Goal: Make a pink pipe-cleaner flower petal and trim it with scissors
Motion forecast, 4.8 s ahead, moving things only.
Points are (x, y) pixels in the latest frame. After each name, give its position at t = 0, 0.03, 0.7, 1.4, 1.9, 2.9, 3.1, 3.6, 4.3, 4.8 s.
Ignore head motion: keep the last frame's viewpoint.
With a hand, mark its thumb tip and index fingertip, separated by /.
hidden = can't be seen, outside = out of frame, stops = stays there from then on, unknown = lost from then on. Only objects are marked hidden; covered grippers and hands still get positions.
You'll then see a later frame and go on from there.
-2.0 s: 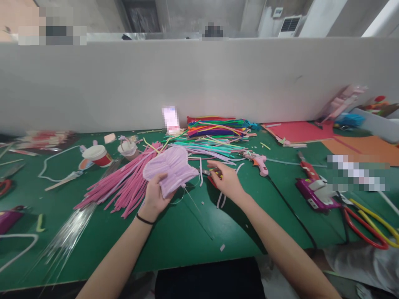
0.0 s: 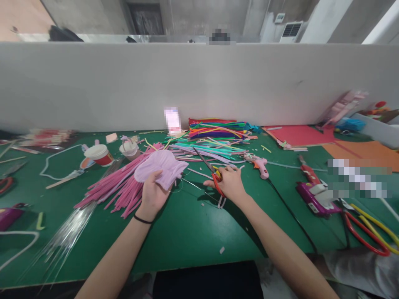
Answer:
scissors with red and yellow handles: (215, 174) (215, 174) (213, 173) (209, 175) (210, 174) (209, 175) (209, 175) (208, 176) (213, 176) (226, 178)
left hand: (164, 173)/(166, 162) (164, 173)/(166, 162) (164, 173)/(167, 163) (160, 171)/(164, 162) (159, 171)/(165, 162) (165, 175)/(167, 163) (165, 175)/(166, 163) (165, 175)/(165, 167) (166, 176)/(167, 169) (172, 182)/(175, 174)
right hand: (205, 180)/(216, 177) (204, 180)/(216, 177) (207, 179)/(217, 174) (211, 181)/(214, 174) (211, 180)/(214, 174) (211, 179)/(216, 177) (210, 179)/(215, 177) (210, 176)/(214, 175) (213, 177)/(215, 177) (196, 173)/(196, 174)

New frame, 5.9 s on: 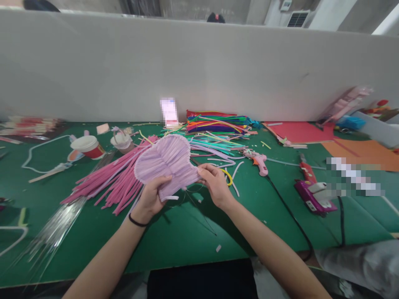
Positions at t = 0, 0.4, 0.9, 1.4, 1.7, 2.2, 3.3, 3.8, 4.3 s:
light pink pipe-cleaner petal: (166, 165) (167, 166) (169, 167) (165, 153) (160, 154) (155, 158) (165, 165) (173, 159) (175, 161)
left hand: (172, 179)/(174, 174) (169, 178)/(169, 175) (169, 174)/(169, 168) (174, 173)/(170, 160) (171, 174)/(168, 162) (171, 177)/(167, 168) (174, 174)/(176, 166) (172, 169)/(178, 163) (169, 169)/(173, 163)
right hand: (198, 170)/(198, 173) (196, 176)/(196, 178) (199, 171)/(197, 176) (210, 160)/(199, 166) (204, 169)/(197, 168) (197, 175)/(194, 172) (195, 168)/(197, 171) (200, 165)/(203, 169) (207, 160)/(201, 170)

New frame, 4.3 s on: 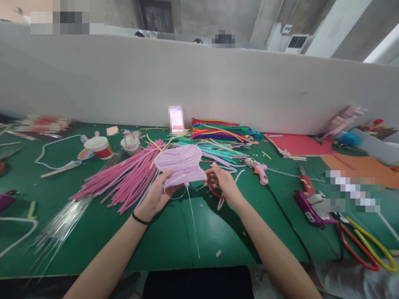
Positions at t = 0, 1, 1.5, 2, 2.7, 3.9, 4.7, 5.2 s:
light pink pipe-cleaner petal: (181, 164) (178, 161) (174, 164) (176, 163) (176, 164) (181, 166) (187, 170) (195, 170)
left hand: (174, 172)/(179, 167) (174, 171)/(180, 167) (184, 176)/(182, 166) (186, 176)/(184, 165) (162, 165)/(166, 158) (182, 178)/(175, 165) (179, 172)/(177, 166) (187, 188)/(183, 190)
right hand: (212, 165)/(205, 175) (204, 174)/(204, 179) (193, 182)/(194, 185) (195, 179)/(195, 178) (210, 178)/(200, 165) (207, 171)/(211, 171) (203, 184)/(199, 166) (208, 173)/(216, 158)

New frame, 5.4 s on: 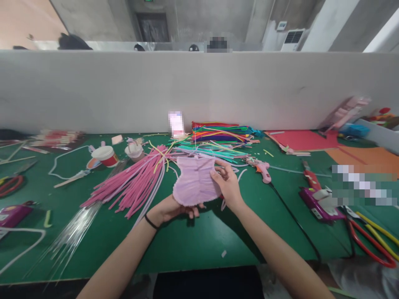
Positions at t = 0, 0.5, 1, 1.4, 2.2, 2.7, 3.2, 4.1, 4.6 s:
light pink pipe-cleaner petal: (196, 181) (195, 188) (191, 187) (192, 188) (189, 187) (187, 185) (186, 181) (200, 167) (202, 166)
left hand: (197, 195)/(200, 198) (186, 176)/(191, 173) (182, 176)/(187, 174) (185, 176)/(188, 173) (181, 176)/(185, 174) (177, 174)/(181, 172) (174, 171)/(179, 168) (184, 176)/(183, 174) (186, 177)/(186, 183)
right hand: (211, 172)/(214, 162) (211, 170)/(205, 170) (207, 174)/(206, 179) (209, 173)/(209, 182) (207, 175)/(208, 179) (207, 176)/(204, 174) (202, 184)/(205, 176) (210, 172)/(209, 169) (211, 172)/(210, 168)

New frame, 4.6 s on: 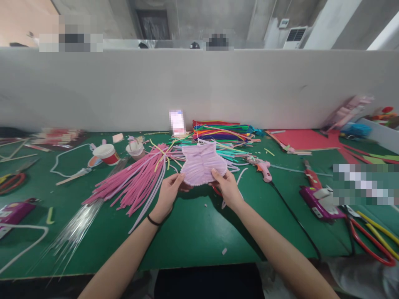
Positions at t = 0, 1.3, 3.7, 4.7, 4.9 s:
light pink pipe-cleaner petal: (203, 164) (193, 186) (181, 183) (186, 184) (187, 185)
scissors with red and yellow handles: (217, 189) hidden (217, 169) (212, 173) (211, 172)
left hand: (187, 175)/(187, 181) (176, 171)/(177, 177) (168, 169)/(171, 167) (173, 169)/(175, 168) (175, 173)/(175, 168)
right hand: (212, 170)/(210, 167) (208, 174)/(206, 174) (216, 173)/(221, 173) (210, 178)/(216, 172) (210, 178)/(216, 171)

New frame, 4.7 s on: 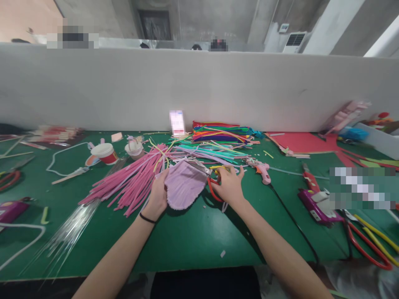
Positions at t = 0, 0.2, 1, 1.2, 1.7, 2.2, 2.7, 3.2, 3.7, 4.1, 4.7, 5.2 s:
light pink pipe-cleaner petal: (185, 185) (186, 186) (197, 186) (196, 187) (193, 191) (194, 191) (195, 193) (197, 196) (197, 198) (196, 201) (196, 203) (199, 209)
scissors with red and yellow handles: (212, 174) (210, 173) (218, 170) (215, 169) (205, 166) (203, 160) (204, 161) (206, 163) (209, 164) (216, 162) (220, 181) (228, 198)
left hand: (172, 170)/(175, 168) (175, 173)/(174, 169) (181, 187)/(189, 167) (175, 176)/(184, 163) (173, 169)/(180, 167) (171, 170)/(178, 167) (171, 171)/(180, 167) (175, 174)/(181, 172) (177, 174)/(184, 172) (179, 173)/(185, 174) (183, 176)/(185, 175) (185, 178)/(186, 180)
right hand: (209, 179)/(215, 174) (209, 179)/(216, 172) (217, 175)/(222, 167) (215, 174)/(219, 165) (208, 171)/(207, 160) (206, 162)/(206, 154) (209, 158)/(209, 156) (211, 159)/(212, 159) (211, 159)/(215, 160) (213, 161)/(220, 161) (221, 181)/(230, 181) (194, 175)/(194, 180)

